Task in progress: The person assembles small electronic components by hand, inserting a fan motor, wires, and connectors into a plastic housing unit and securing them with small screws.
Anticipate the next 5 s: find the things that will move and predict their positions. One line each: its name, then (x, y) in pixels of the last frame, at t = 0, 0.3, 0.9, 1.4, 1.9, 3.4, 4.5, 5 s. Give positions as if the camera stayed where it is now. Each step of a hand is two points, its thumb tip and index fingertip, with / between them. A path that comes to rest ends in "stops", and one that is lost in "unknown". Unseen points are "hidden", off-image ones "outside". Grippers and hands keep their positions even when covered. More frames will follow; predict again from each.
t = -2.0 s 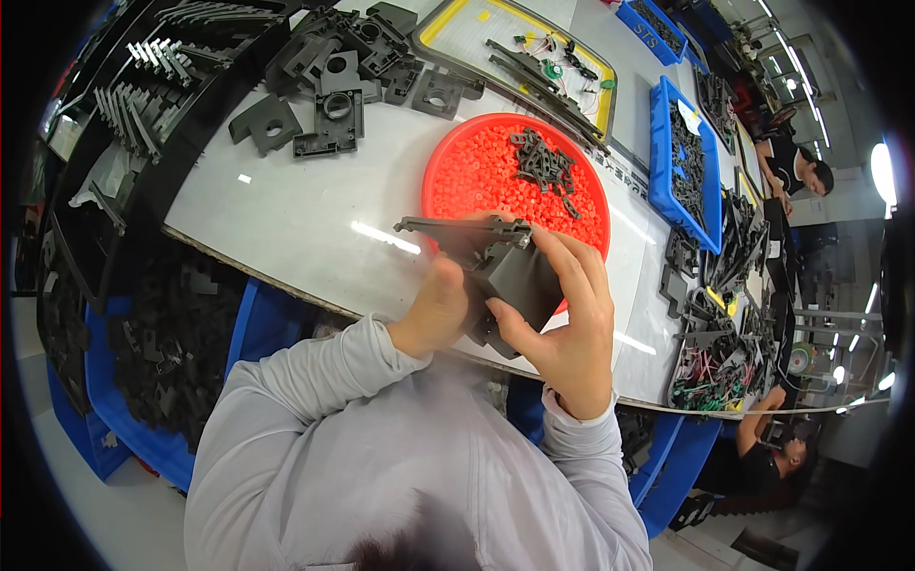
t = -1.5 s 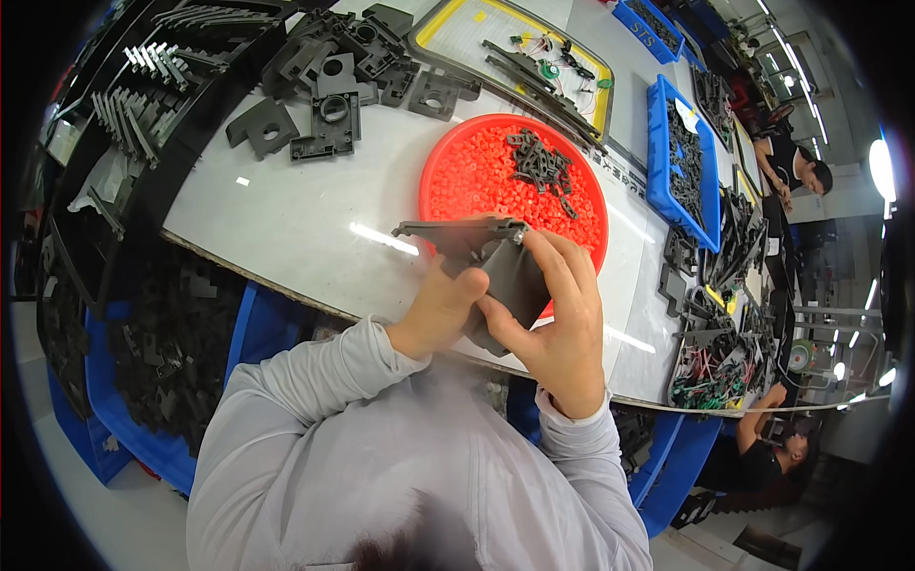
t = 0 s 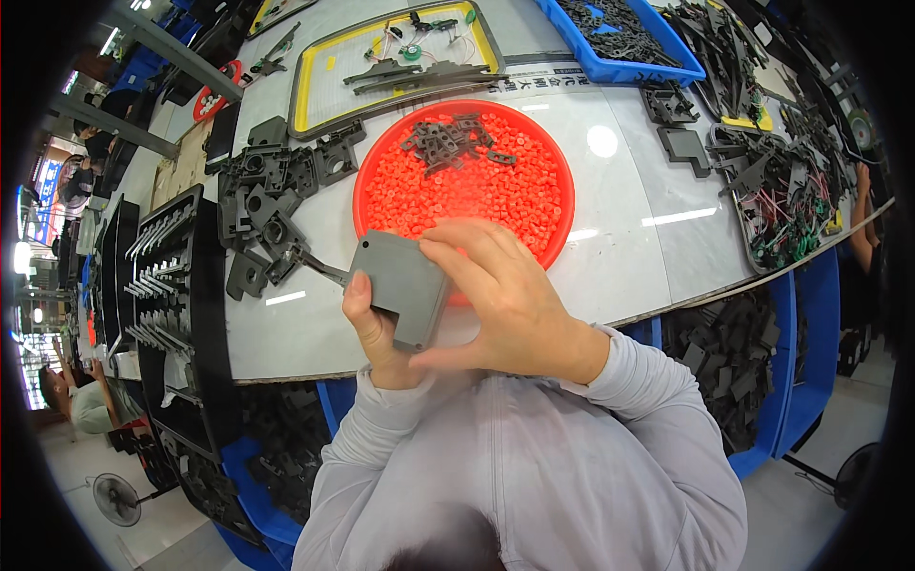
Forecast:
gray plastic housing assembly with cover: (392, 284) (386, 287) (382, 281) (391, 267) (132, 422) (187, 387) (204, 367) (185, 373)
left hand: (337, 277)/(397, 235) (337, 277)/(382, 222) (328, 291)/(379, 232) (356, 266)/(390, 235) (130, 422)/(119, 420) (191, 378)/(178, 370) (217, 387)/(202, 355) (279, 350)/(264, 337)
right hand: (426, 349)/(430, 246) (444, 307)/(449, 240) (418, 319)/(428, 254) (423, 319)/(427, 236) (546, 209)/(563, 225) (524, 206)/(517, 196) (514, 217)/(507, 205) (431, 84)/(434, 66)

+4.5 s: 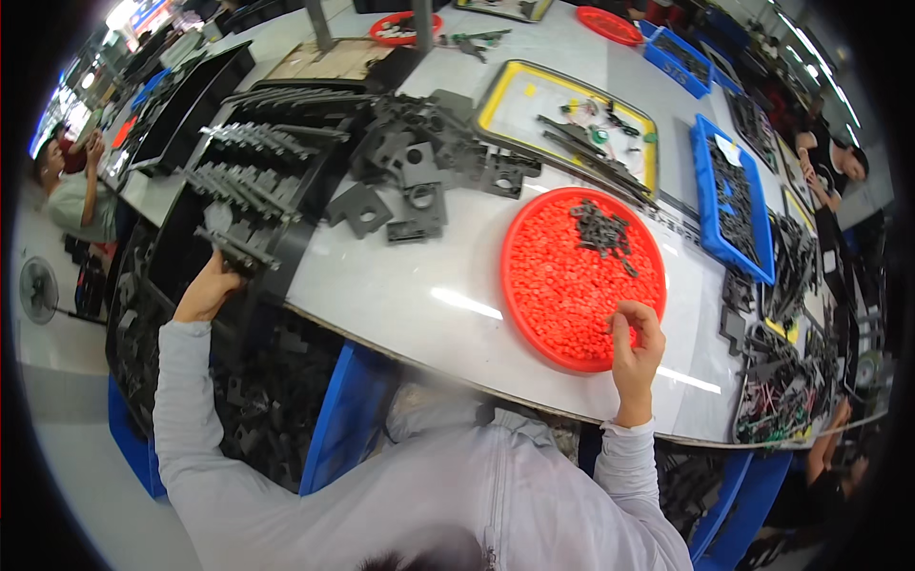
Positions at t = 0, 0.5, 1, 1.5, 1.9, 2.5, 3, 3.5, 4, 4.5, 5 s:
long gray plastic bracket with wires: (586, 144) (586, 144) (592, 114) (744, 120) (677, 286) (586, 310) (586, 326) (571, 346) (539, 316) (512, 298) (553, 293)
gray plastic housing with round hole: (419, 211) (419, 211) (419, 211) (436, 235) (436, 238) (567, 321) (574, 328) (578, 341) (538, 345) (528, 342) (549, 335)
small dark gray plastic clip: (629, 267) (629, 267) (629, 267) (629, 267) (629, 267) (629, 267) (629, 267) (629, 267) (629, 267) (625, 277) (593, 330)
left hand: (235, 281)/(237, 240) (361, 300)/(357, 278) (422, 250)/(413, 214) (437, 242)/(405, 227) (420, 238)/(406, 232) (559, 337)/(570, 284) (578, 371)/(582, 272) (569, 393)/(591, 333) (556, 375)/(562, 315) (532, 346)/(548, 303) (565, 337)/(576, 305)
right hand: (619, 316)/(621, 305) (616, 179)/(621, 166) (608, 114)/(612, 114) (751, 156)/(737, 146) (694, 314)/(673, 304) (597, 341)/(602, 322) (600, 355)/(615, 341) (596, 371)/(606, 354) (650, 323)/(640, 310) (624, 282)/(627, 273) (591, 338)/(590, 318)

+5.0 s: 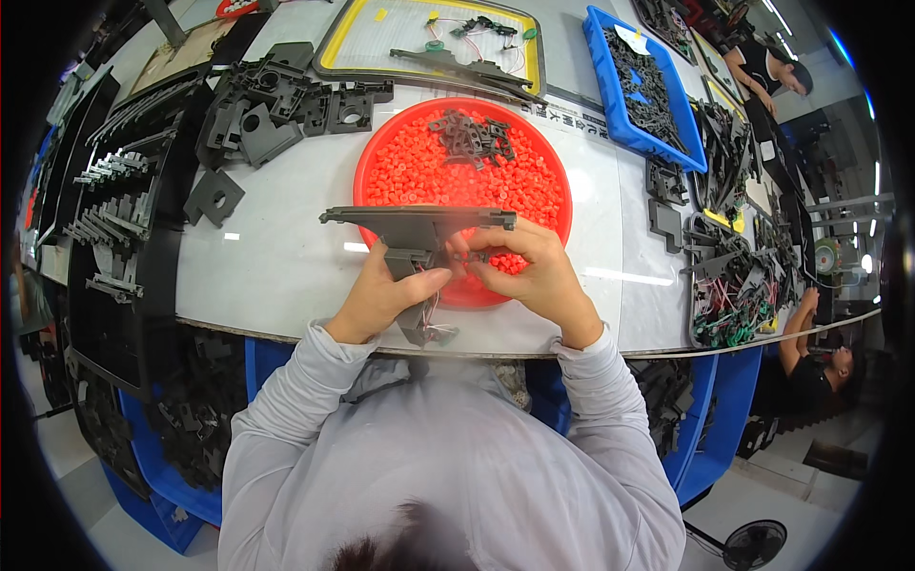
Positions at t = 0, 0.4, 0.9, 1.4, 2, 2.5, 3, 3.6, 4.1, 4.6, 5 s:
long gray plastic bracket with wires: (416, 226) (418, 250) (425, 252) (426, 256) (431, 257) (435, 256) (430, 257) (427, 254) (424, 260) (416, 256) (401, 253)
small red plastic cap: hidden hidden hidden hidden hidden hidden hidden (530, 214) (462, 278) (458, 273) hidden
left hand: (442, 274)/(450, 232) (446, 291)/(441, 224) (451, 296)/(444, 227) (452, 302)/(444, 232) (457, 303)/(449, 234) (459, 303)/(452, 236) (455, 303)/(448, 238) (455, 302)/(448, 241) (451, 306)/(446, 240) (445, 302)/(438, 231) (435, 298)/(431, 225)
right hand: (482, 266)/(473, 243) (494, 256)/(486, 234) (489, 261)/(486, 239) (469, 275)/(471, 259) (476, 279)/(472, 262) (481, 291)/(475, 274) (522, 251)/(521, 232) (539, 220)/(535, 210) (469, 284)/(466, 265) stops

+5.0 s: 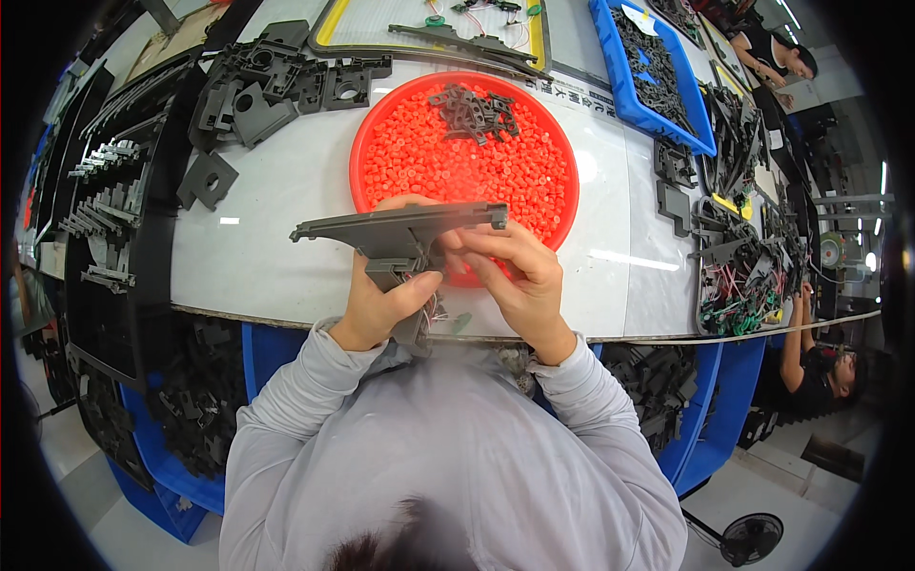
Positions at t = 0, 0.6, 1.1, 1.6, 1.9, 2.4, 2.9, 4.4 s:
long gray plastic bracket with wires: (399, 230) (387, 235) (381, 254) (361, 291) (371, 299) (373, 291) (378, 296) (281, 258)
gray plastic housing with round hole: (402, 271) (391, 275) (383, 286) (371, 267) (382, 271) (386, 263) (388, 267) (337, 275)
left hand: (434, 277)/(430, 201) (420, 287)/(425, 214) (408, 299)/(416, 216) (342, 347)/(403, 214) (358, 361)/(409, 212) (364, 347)/(413, 209) (360, 357)/(414, 208) (357, 294)/(322, 198)
right hand: (469, 262)/(465, 240) (470, 271)/(458, 255) (466, 276)/(465, 261) (445, 321)/(441, 309) (454, 323)/(438, 312) (460, 319)/(448, 306) (439, 320)/(448, 304) (427, 324)/(416, 310)

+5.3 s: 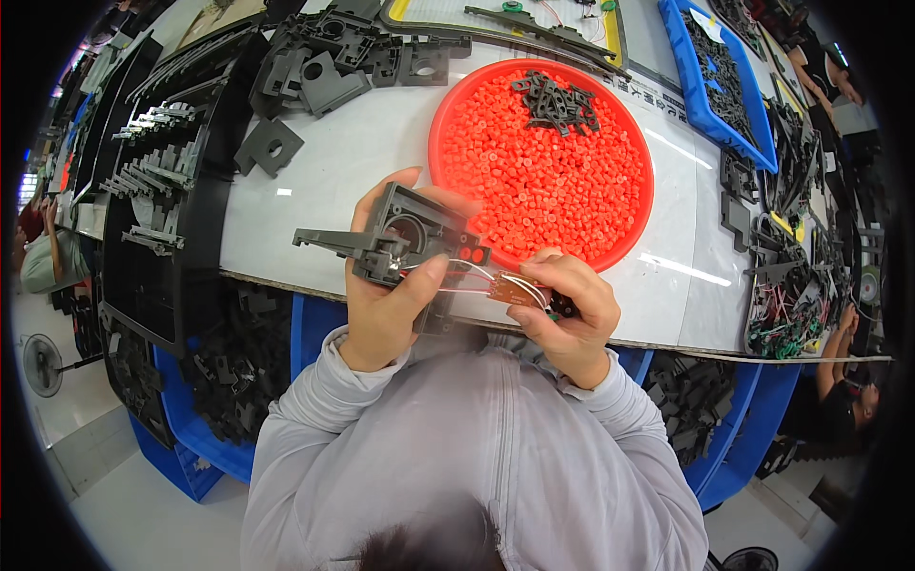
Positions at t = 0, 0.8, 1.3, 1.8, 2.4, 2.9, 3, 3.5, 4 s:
long gray plastic bracket with wires: (350, 246) (369, 287) (367, 284) (359, 300) (375, 326) (378, 306) (379, 304) (384, 317) (392, 309)
gray plastic housing with round hole: (410, 238) (418, 249) (420, 246) (422, 259) (437, 267) (440, 260) (441, 260) (441, 268) (447, 264)
left hand: (445, 258)/(410, 167) (456, 252)/(426, 180) (471, 259)/(430, 177) (433, 325)/(428, 186) (456, 358)/(431, 199) (455, 332)/(438, 195) (452, 335)/(438, 196) (456, 350)/(438, 205) (467, 347)/(445, 203)
right hand: (494, 314)/(515, 274) (495, 283)/(500, 249) (495, 281)/(502, 253) (493, 286)/(497, 250) (494, 283)/(509, 260) (500, 284)/(510, 261) (501, 284)/(513, 265) (496, 287)/(510, 267) (492, 286)/(511, 271)

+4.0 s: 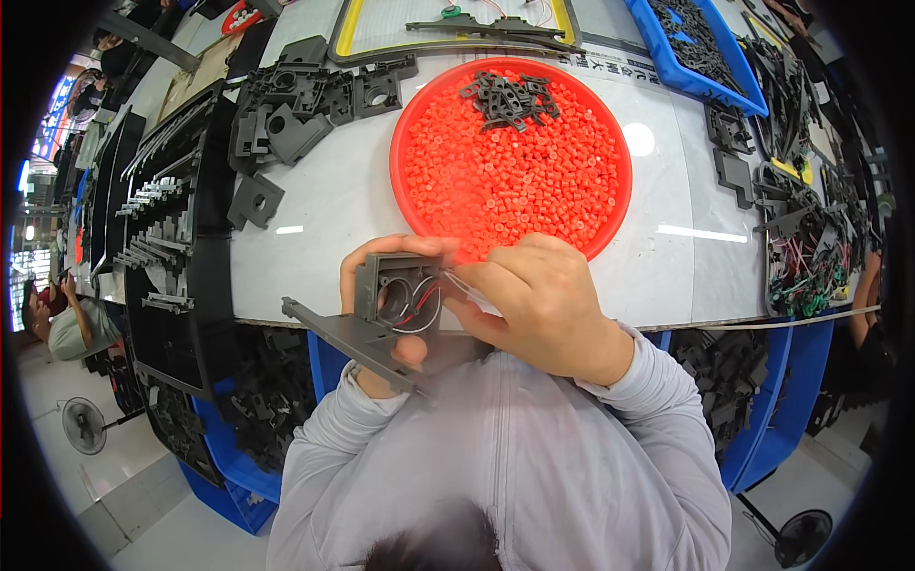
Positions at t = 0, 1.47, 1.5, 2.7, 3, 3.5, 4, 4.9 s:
long gray plastic bracket with wires: (355, 343) (356, 340) (356, 340) (355, 331) (357, 327) (368, 336) (369, 289) (326, 219)
gray plastic housing with round hole: (399, 294) (405, 289) (406, 289) (405, 287) (404, 282) (413, 292) (410, 263) (407, 258)
left hand: (419, 371)/(398, 233) (432, 370)/(405, 224) (432, 368)/(403, 224) (415, 350)/(410, 222) (421, 348)/(407, 216) (447, 370)/(414, 230) (428, 297)/(413, 203) (364, 220)/(401, 194)
right hand: (465, 301)/(477, 284) (472, 299)/(480, 270) (469, 297)/(481, 273) (462, 299)/(481, 280) (466, 294)/(475, 269) (472, 298)/(473, 273) (472, 287)/(472, 253) (500, 274)/(512, 237)

